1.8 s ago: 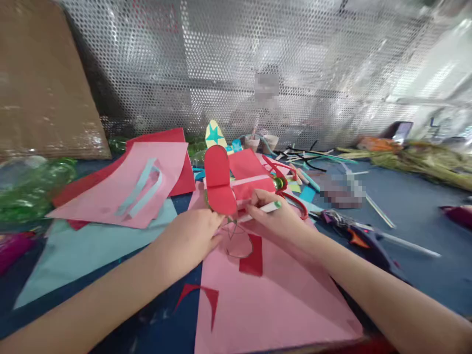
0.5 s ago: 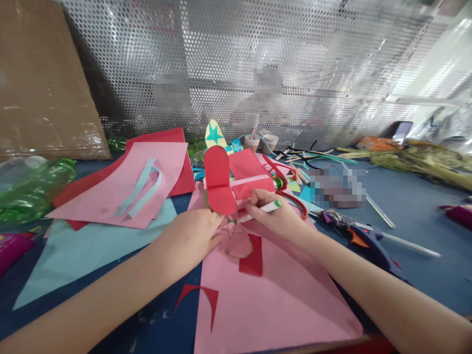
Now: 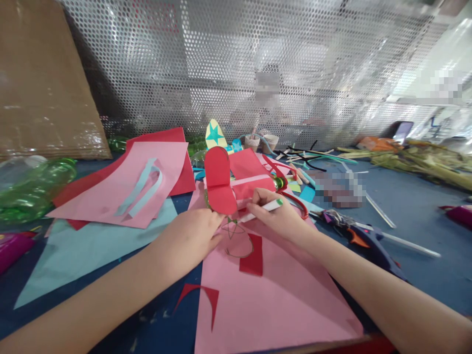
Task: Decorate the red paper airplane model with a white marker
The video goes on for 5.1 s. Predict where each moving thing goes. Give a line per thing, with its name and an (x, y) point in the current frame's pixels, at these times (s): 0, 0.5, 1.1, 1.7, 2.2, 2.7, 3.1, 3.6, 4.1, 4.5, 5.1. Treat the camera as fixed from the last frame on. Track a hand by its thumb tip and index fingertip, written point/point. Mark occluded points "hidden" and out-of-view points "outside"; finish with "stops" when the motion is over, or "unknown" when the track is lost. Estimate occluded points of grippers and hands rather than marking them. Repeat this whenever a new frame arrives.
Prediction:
white marker with green tip: (260, 210) (253, 216) stops
right hand: (247, 207)/(258, 210) (237, 212)/(249, 215) (233, 218)/(246, 218) (234, 219)/(247, 218) (234, 219)/(246, 218) (235, 215)/(248, 216) stops

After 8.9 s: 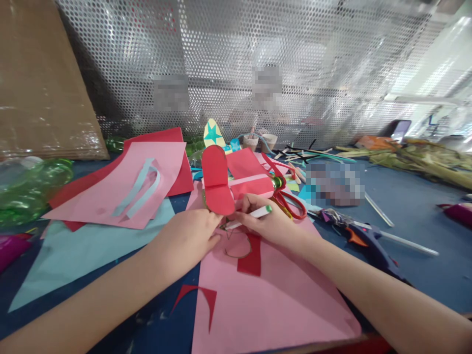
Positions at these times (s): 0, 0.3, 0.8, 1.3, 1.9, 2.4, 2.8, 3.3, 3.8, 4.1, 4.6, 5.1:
white marker with green tip: (249, 217) (250, 216) (250, 217) (250, 217) (249, 217) (248, 217) (248, 217) (251, 216) (254, 212) (259, 208) (257, 214) (253, 217)
right hand: (232, 215)/(247, 217) (233, 215)/(248, 217) (234, 214)/(248, 216) (233, 214)/(248, 216) (233, 215)/(248, 216) (233, 215)/(247, 216) (233, 215)/(247, 216) (237, 213)/(250, 215) (238, 205)/(251, 211) (246, 203)/(256, 210) (242, 205)/(257, 213) (238, 212)/(254, 214)

